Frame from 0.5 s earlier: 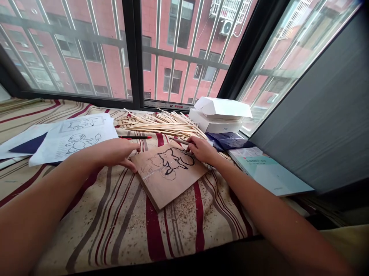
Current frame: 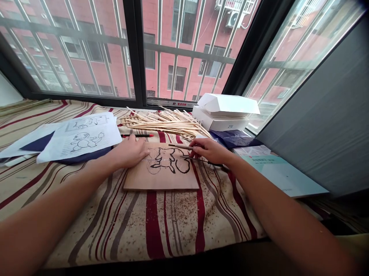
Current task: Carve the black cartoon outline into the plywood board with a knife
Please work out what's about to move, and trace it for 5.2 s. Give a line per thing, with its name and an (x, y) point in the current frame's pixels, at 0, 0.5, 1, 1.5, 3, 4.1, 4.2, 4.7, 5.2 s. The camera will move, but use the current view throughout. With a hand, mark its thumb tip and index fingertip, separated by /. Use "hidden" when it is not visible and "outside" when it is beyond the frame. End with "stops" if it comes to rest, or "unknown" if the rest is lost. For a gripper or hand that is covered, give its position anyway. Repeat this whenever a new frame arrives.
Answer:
plywood board with black cartoon outline: (163, 166) (168, 175) (168, 177) stops
carving knife with light wooden handle: (181, 147) (197, 139) (165, 135) (163, 134) hidden (165, 139) (163, 136) stops
left hand: (149, 149)/(143, 141) (157, 153)/(160, 143) (161, 158)/(155, 156) (161, 169)/(159, 152) (142, 198)/(165, 154) stops
right hand: (192, 150)/(189, 151) (200, 131)/(202, 132) (158, 123)/(156, 123) (159, 116)/(162, 121) unknown

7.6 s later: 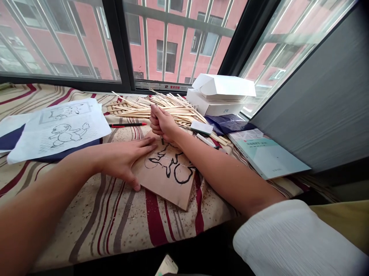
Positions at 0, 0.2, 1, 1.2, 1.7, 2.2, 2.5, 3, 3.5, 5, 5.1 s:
right hand: (151, 102)/(156, 114) (158, 100)/(162, 114) (136, 104)/(148, 117) (134, 107)/(147, 119) (141, 106)/(149, 116) (145, 105)/(152, 116) (148, 104)/(155, 116) (157, 100)/(160, 115) (153, 102)/(160, 115) (137, 103)/(148, 117) (138, 103)/(148, 117)

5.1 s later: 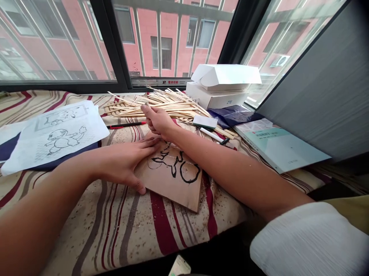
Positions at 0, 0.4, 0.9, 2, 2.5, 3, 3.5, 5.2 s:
carving knife with light wooden handle: (156, 123) (149, 125) (165, 124) hidden (163, 124) (163, 123) (163, 119) (166, 124)
right hand: (135, 100)/(147, 115) (129, 106)/(144, 118) (160, 102)/(164, 113) unknown

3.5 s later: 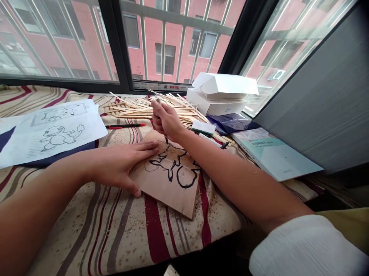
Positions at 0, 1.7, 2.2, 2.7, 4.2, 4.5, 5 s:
plywood board with black cartoon outline: (167, 172) (167, 172) (166, 169) (167, 171) (165, 169) (170, 164) (171, 161)
carving knife with light wooden handle: (162, 122) (165, 127) (163, 128) (176, 117) (194, 135) stops
thin metal carving tool with dark handle: hidden hidden hidden hidden (214, 153) (235, 145) (181, 146)
left hand: (140, 193)/(159, 149) (140, 194)/(161, 148) (140, 193)/(159, 148) (143, 193)/(163, 147) (132, 188)/(153, 145) (143, 187)/(155, 146) (159, 188)/(162, 150)
right hand: (150, 98)/(159, 113) (155, 103)/(162, 116) (156, 101)/(164, 121) (164, 90)/(175, 109) (223, 150)/(209, 143) (233, 144)/(224, 147) (190, 152)/(179, 145)

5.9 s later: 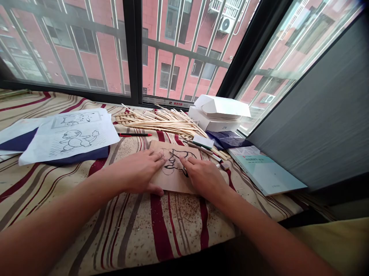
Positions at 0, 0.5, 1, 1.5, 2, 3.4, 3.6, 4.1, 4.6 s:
thin metal carving tool with dark handle: (178, 158) (175, 153) (175, 157) (176, 158) (175, 157) (173, 153) (173, 154) (180, 157) (172, 151)
left hand: (163, 194)/(167, 159) (162, 190)/(166, 160) (165, 177)/(162, 162) (166, 152)/(160, 145) (165, 152)/(158, 144) (167, 157)/(159, 144) (167, 157)/(160, 146) stops
right hand: (189, 168)/(179, 158) (185, 162)/(176, 155) (185, 162)/(176, 156) (185, 162)/(176, 157) (184, 161)/(174, 155) (183, 161)/(173, 154) (184, 161)/(174, 154) (185, 161)/(173, 154) (183, 157)/(173, 152)

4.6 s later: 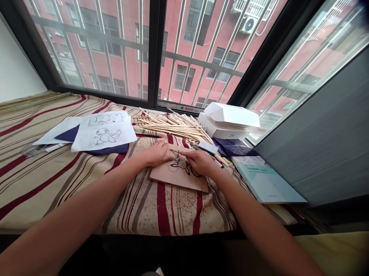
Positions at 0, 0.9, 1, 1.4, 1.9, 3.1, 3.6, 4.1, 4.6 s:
thin metal carving tool with dark handle: (179, 153) (179, 152) (180, 153) (181, 151) (180, 152) (182, 162) (180, 162) (180, 159) (182, 161)
right hand: (188, 159)/(179, 153) (189, 156)/(180, 152) (189, 156)/(179, 152) (191, 156)/(180, 152) (191, 156)/(179, 153) (187, 167)/(180, 160) stops

